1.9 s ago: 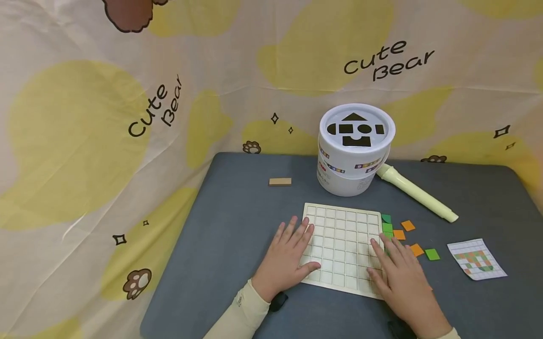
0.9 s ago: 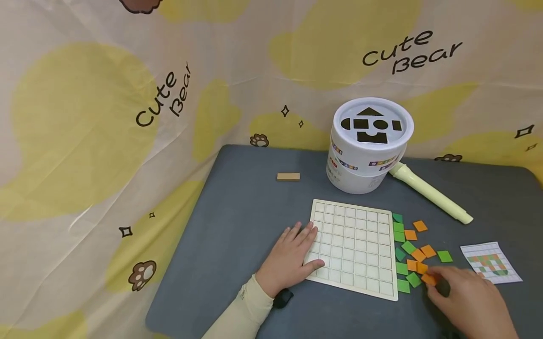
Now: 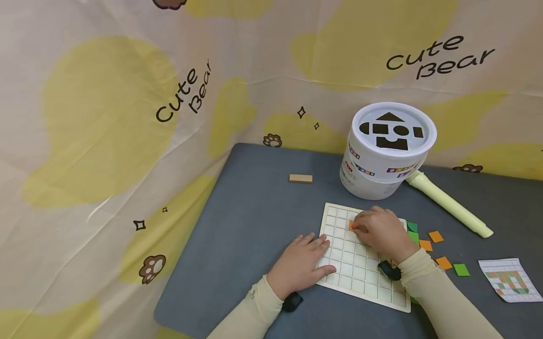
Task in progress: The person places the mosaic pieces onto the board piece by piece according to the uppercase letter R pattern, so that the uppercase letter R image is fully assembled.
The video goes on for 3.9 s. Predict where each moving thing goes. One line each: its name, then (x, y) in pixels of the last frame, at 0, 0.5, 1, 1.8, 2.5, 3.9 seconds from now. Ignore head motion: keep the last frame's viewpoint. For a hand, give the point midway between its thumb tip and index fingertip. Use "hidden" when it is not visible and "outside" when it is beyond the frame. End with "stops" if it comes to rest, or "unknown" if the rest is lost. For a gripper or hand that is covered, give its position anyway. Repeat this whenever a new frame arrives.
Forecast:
light green square tile: (413, 236) (413, 236) (413, 236) (414, 236) (370, 227) (365, 227)
right hand: (350, 231) (373, 225) (430, 239) (409, 240) (370, 226) (432, 241)

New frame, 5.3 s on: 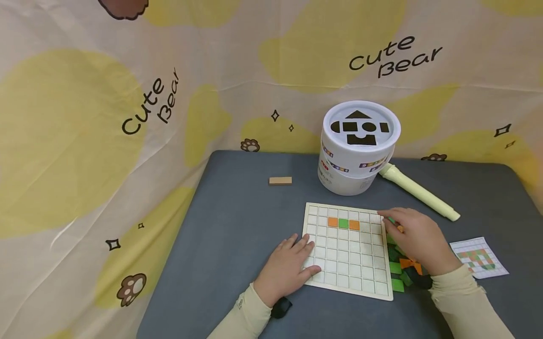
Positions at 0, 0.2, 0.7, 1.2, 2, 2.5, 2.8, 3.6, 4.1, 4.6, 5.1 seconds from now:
dark green quarter-circle tile: (393, 254) (393, 254) (393, 253) (392, 251) (367, 225) (364, 225) (364, 226) (364, 228) (369, 224) (364, 226) (365, 226)
right hand: (379, 219) (409, 227) (391, 256) (387, 253) (362, 229) (361, 225) (362, 226) stops

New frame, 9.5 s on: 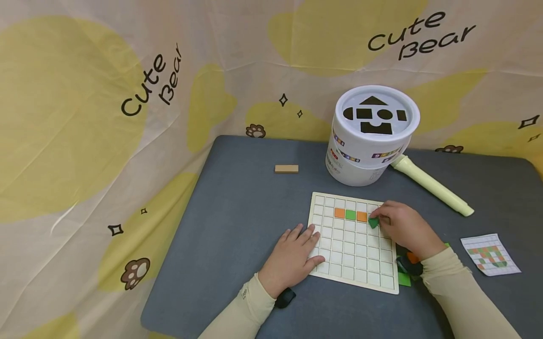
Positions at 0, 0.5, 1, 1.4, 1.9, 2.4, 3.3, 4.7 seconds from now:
light green square tile: hidden hidden hidden (400, 232) (400, 232) (390, 230) (372, 227) (373, 228)
dark green quarter-circle tile: hidden hidden hidden (399, 212) (399, 212) (399, 212) (399, 212) (377, 237)
right hand: (372, 221) (369, 228) (368, 226) (401, 203) (397, 220) (402, 230) (368, 237) (371, 244)

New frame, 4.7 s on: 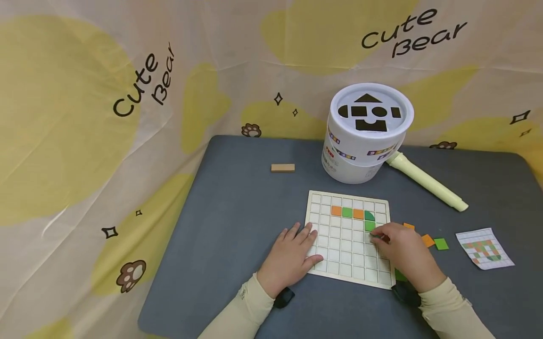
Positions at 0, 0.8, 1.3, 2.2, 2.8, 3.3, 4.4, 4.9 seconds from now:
dark green quarter-circle tile: (374, 234) (369, 237) (370, 236) (369, 238) (369, 236) (367, 243) (369, 240) (367, 237)

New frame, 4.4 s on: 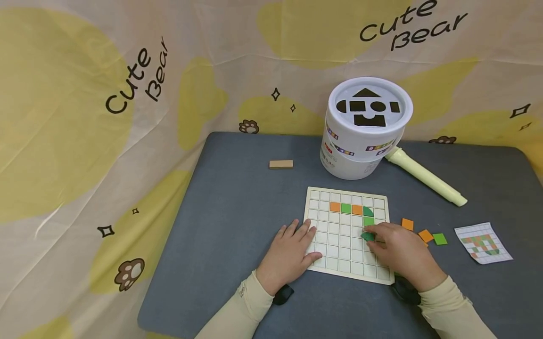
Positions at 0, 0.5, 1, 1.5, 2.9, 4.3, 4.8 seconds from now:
orange square tile: (407, 224) (407, 224) (407, 224) (407, 224) (409, 225) (358, 234) (357, 234)
right hand: (363, 239) (364, 235) (361, 236) (363, 240) (405, 234) (365, 229) (414, 236)

